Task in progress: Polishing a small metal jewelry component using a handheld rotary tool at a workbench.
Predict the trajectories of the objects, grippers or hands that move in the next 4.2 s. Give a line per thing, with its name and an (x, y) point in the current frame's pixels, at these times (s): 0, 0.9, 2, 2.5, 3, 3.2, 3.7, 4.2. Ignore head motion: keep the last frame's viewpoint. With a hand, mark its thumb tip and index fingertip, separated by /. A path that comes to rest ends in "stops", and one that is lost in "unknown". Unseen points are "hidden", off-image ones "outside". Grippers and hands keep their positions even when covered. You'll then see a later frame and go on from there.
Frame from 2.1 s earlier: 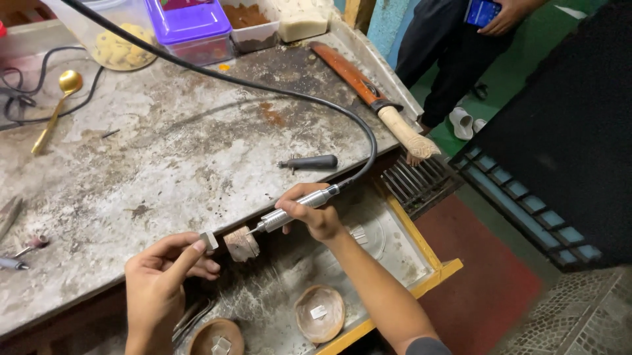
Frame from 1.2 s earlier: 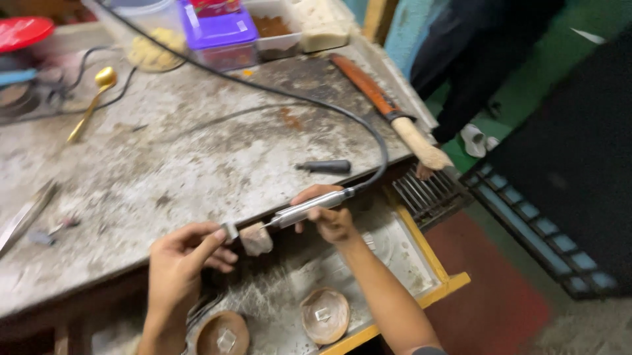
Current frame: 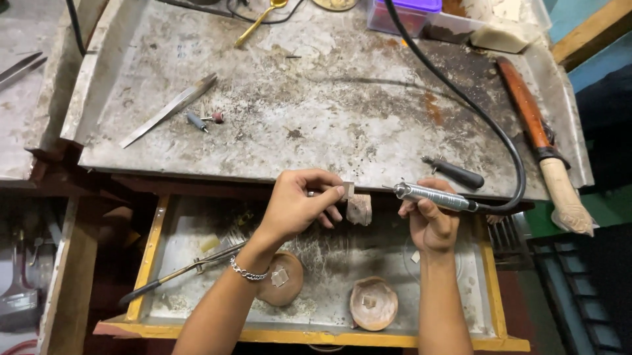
silver rotary tool handpiece: (434, 197) (437, 196) (422, 205) (419, 203) stops
small square metal jewelry piece: (348, 190) (350, 190) (355, 200) stops
right hand: (422, 200)/(421, 181) (432, 200)/(424, 181) (414, 197)/(411, 196) (410, 196)/(408, 194) (412, 198)/(410, 197) stops

